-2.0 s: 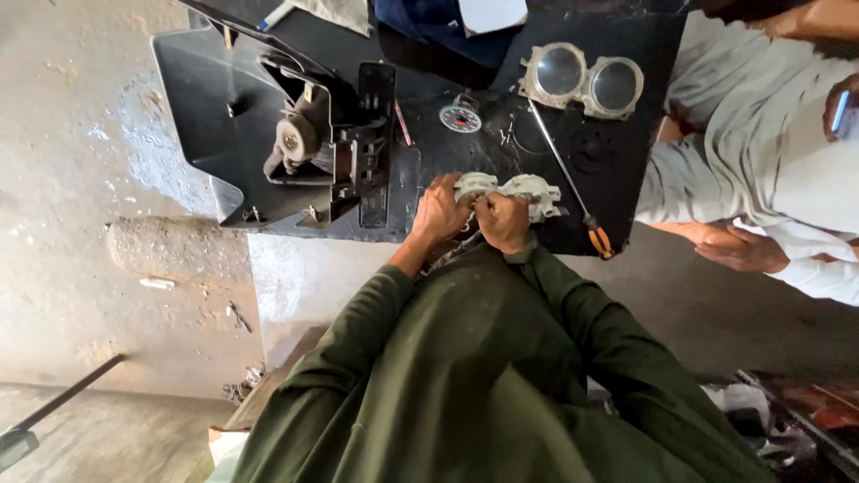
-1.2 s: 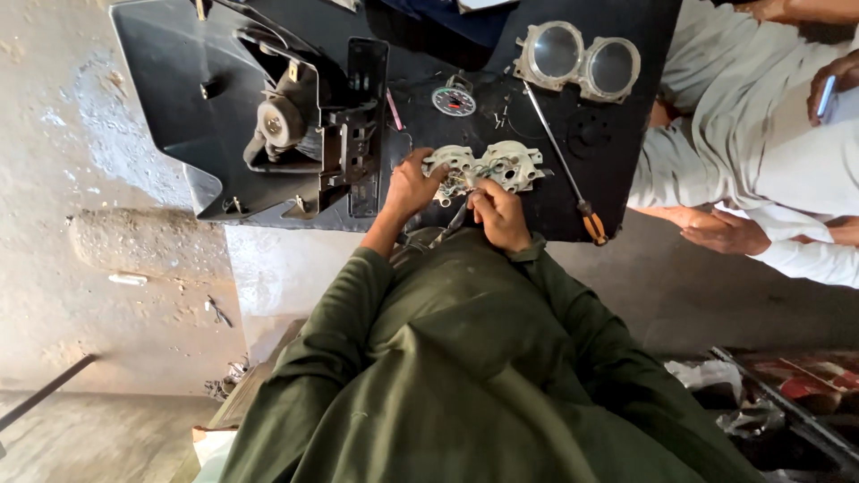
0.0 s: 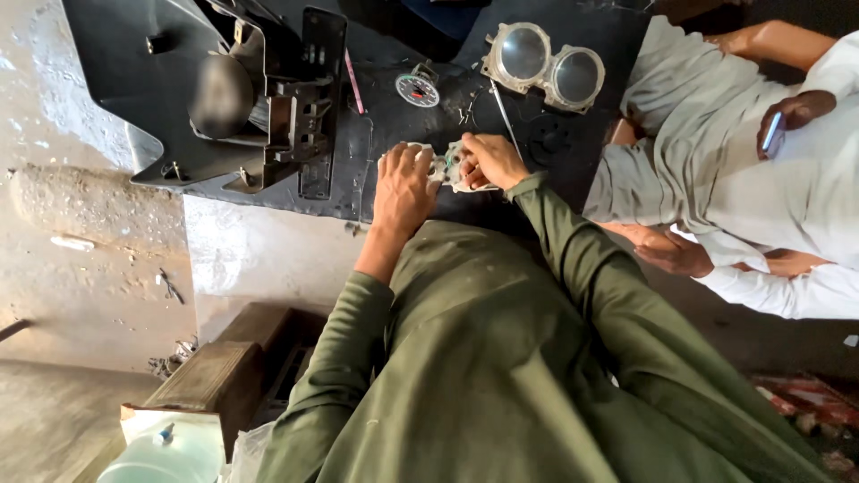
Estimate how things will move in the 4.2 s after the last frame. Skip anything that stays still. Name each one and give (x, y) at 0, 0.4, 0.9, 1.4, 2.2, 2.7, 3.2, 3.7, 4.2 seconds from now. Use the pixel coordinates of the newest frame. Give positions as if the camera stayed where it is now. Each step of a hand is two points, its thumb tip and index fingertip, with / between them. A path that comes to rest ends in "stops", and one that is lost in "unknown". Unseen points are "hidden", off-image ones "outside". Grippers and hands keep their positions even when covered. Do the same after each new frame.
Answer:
white plastic instrument cluster housing with wires: (446, 165) (463, 162) (457, 178) (461, 169) (448, 176) (447, 181) (442, 174) stops
left hand: (435, 182)/(430, 149) (473, 165)/(461, 134) (470, 189)/(464, 157) (472, 177)/(469, 144) (453, 156)/(440, 149) (437, 152)/(434, 154) (390, 202)/(398, 176) (406, 180)/(407, 168) (407, 168)/(402, 161)
right hand: (469, 136)/(462, 158) (468, 182)/(470, 183) (472, 195)/(470, 197) (488, 177)/(476, 185) (444, 189)/(447, 206) (461, 192)/(450, 189) (463, 180)/(456, 171) (443, 213)/(443, 205) (432, 216)/(435, 212)

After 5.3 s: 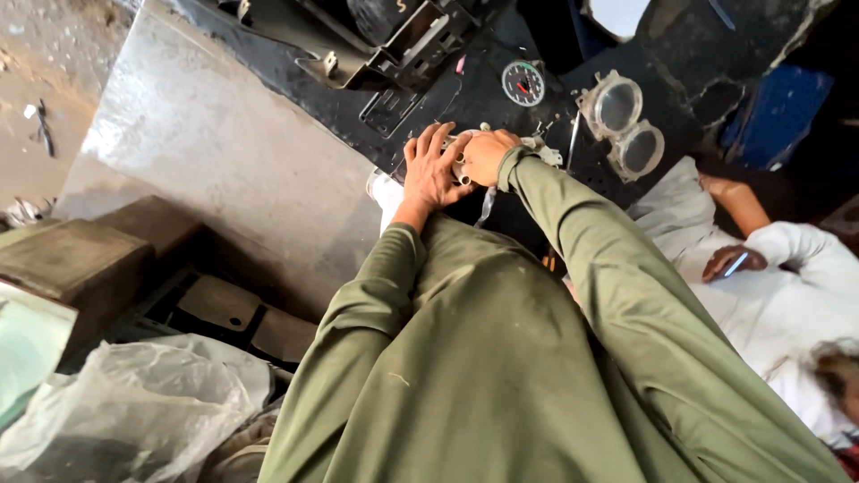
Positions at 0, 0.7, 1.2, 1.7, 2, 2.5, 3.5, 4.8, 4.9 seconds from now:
right hand: (467, 166)/(473, 161) (472, 167)/(472, 168) (471, 163)/(478, 157) (461, 170)/(478, 168) (464, 167)/(480, 170) (466, 166)/(478, 169) (463, 165)/(476, 169) (512, 168)/(513, 165) (508, 178)/(507, 173)

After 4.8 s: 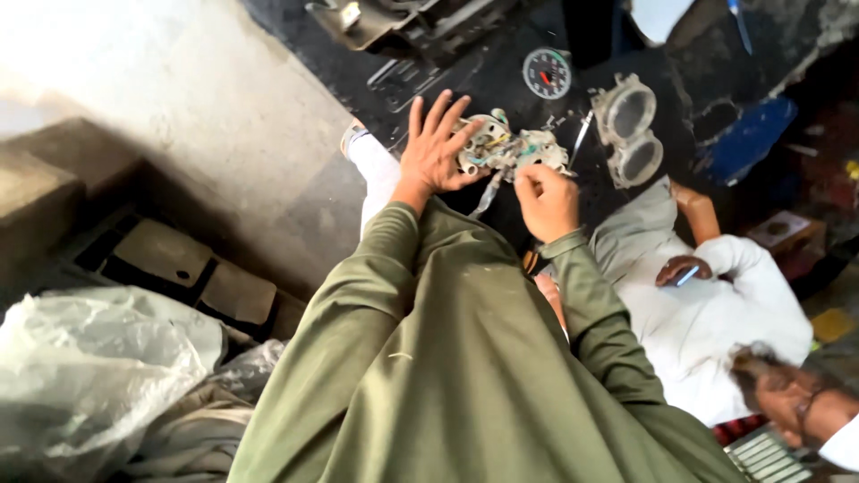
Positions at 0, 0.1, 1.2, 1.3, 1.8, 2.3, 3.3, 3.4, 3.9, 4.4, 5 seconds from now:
white plastic instrument cluster housing with wires: (510, 150) (512, 151) (510, 153) (509, 152) (510, 149) (510, 149) (504, 146) (507, 146) (541, 158) stops
long screwdriver with orange and black handle: (569, 161) (569, 161) (569, 161) (569, 161) (569, 161) (569, 161) (569, 161) (569, 161) (557, 201) (601, 302) (589, 321)
left hand: (485, 175)/(480, 119) (483, 176)/(478, 118) (482, 170)/(475, 116) (482, 170)/(476, 116) (484, 169)/(475, 117) (481, 168)/(477, 114) (465, 157)/(477, 108) (468, 156)/(476, 107) (451, 168)/(451, 124) (538, 272)/(572, 267) (463, 244)/(479, 216)
right hand: (519, 176)/(520, 172) (512, 185)/(512, 180) (497, 160)/(483, 174) (495, 158)/(484, 175) (494, 155)/(489, 171) (492, 149)/(489, 171) (470, 150)/(476, 157) (471, 155)/(477, 162) (521, 224)/(524, 229) (537, 299)/(531, 296) (539, 346)/(531, 338)

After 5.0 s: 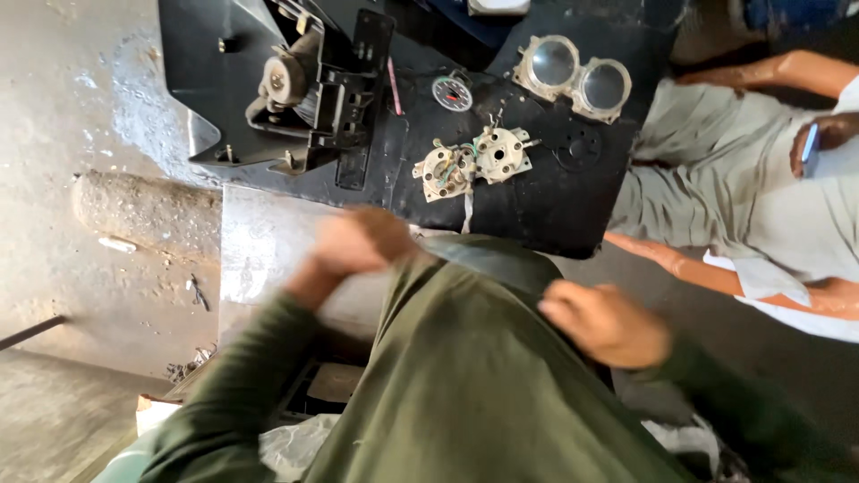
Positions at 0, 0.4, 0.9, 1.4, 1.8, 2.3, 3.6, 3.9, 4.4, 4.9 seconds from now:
white plastic instrument cluster housing with wires: (474, 162) (474, 162) (474, 162) (474, 162) (474, 162) (478, 160) (463, 171) (464, 172) (459, 174) (453, 172)
long screwdriver with orange and black handle: (463, 266) (197, 179) (351, 189) (341, 182) (370, 174) (513, 193) (535, 207) (517, 181) (526, 221) (532, 200)
left hand: (405, 267)/(410, 241) (176, 184)/(235, 206) (277, 159)/(329, 195) (274, 161)/(328, 192) (309, 151)/(365, 189) (456, 151)/(455, 150) (441, 181)/(445, 173) (443, 182)/(443, 174) (435, 179)/(437, 172) (442, 172)/(436, 163)
right hand: (547, 313)/(550, 309) (554, 284)/(561, 239) (499, 284)/(509, 259) (495, 273)/(506, 251) (514, 263)/(505, 249) (555, 254)/(558, 226) (561, 234)/(564, 220) (530, 199)/(562, 208) (586, 262)/(557, 241) (594, 233)/(556, 210)

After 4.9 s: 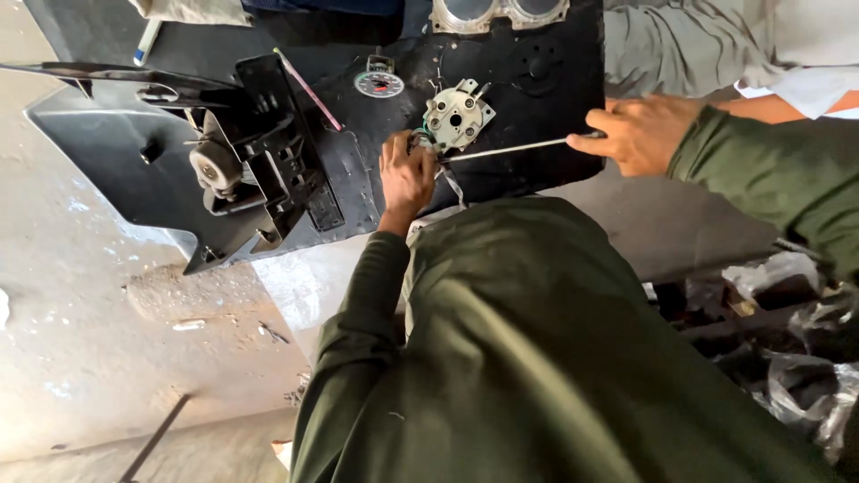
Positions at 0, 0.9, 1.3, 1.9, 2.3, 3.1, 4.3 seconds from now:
long screwdriver with orange and black handle: (537, 145) (536, 173) (528, 182) (502, 184) (488, 199) (510, 217) (482, 169)
left hand: (430, 149)/(421, 142) (425, 148)/(426, 152) (438, 121)/(428, 146) (445, 116)/(432, 136) (446, 117)/(432, 134) (435, 111)/(422, 126) (445, 122)/(430, 138)
right hand: (620, 145)/(567, 138) (606, 195)/(580, 178) (596, 216)/(554, 181) (557, 211)/(530, 179) (540, 238)/(517, 200) (567, 270)/(549, 240) (541, 194)/(510, 163)

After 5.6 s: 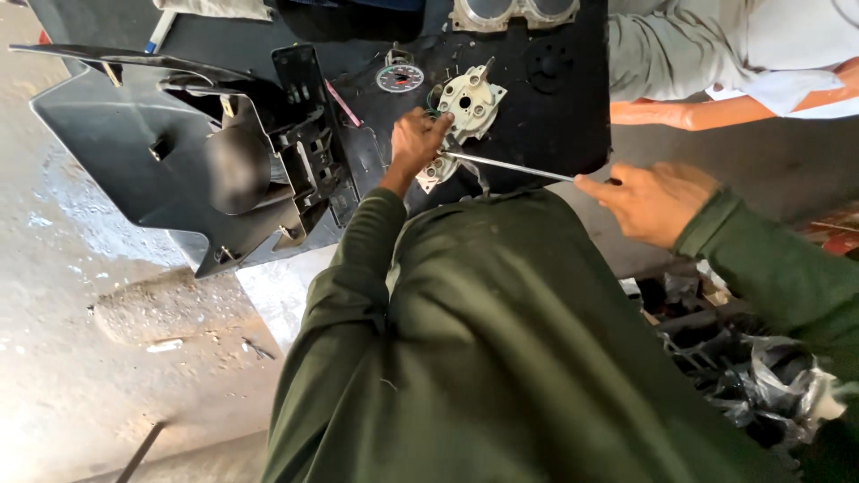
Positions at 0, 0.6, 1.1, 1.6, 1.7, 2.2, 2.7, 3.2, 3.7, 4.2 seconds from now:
white plastic instrument cluster housing with wires: (452, 129) (455, 129) (455, 131) (453, 121) (452, 123) (469, 112) stops
long screwdriver with orange and black handle: (544, 173) (533, 165) (522, 194) (533, 204) (539, 194) (553, 105) (538, 97) stops
left hand: (451, 117)/(435, 140) (453, 117)/(439, 138) (453, 120)/(440, 139) (448, 111)/(438, 128) (447, 110)/(435, 130) (460, 156)/(455, 126) (476, 168)/(425, 138) (470, 154)/(431, 129) stops
right hand: (614, 202)/(581, 180) (604, 190)/(571, 166) (585, 261)/(558, 211) (587, 246)/(568, 223) (602, 242)/(588, 217) (558, 150)/(568, 132) (463, 150)/(474, 141) (467, 140)/(480, 135) (465, 136)/(484, 135) (478, 133)/(484, 131)

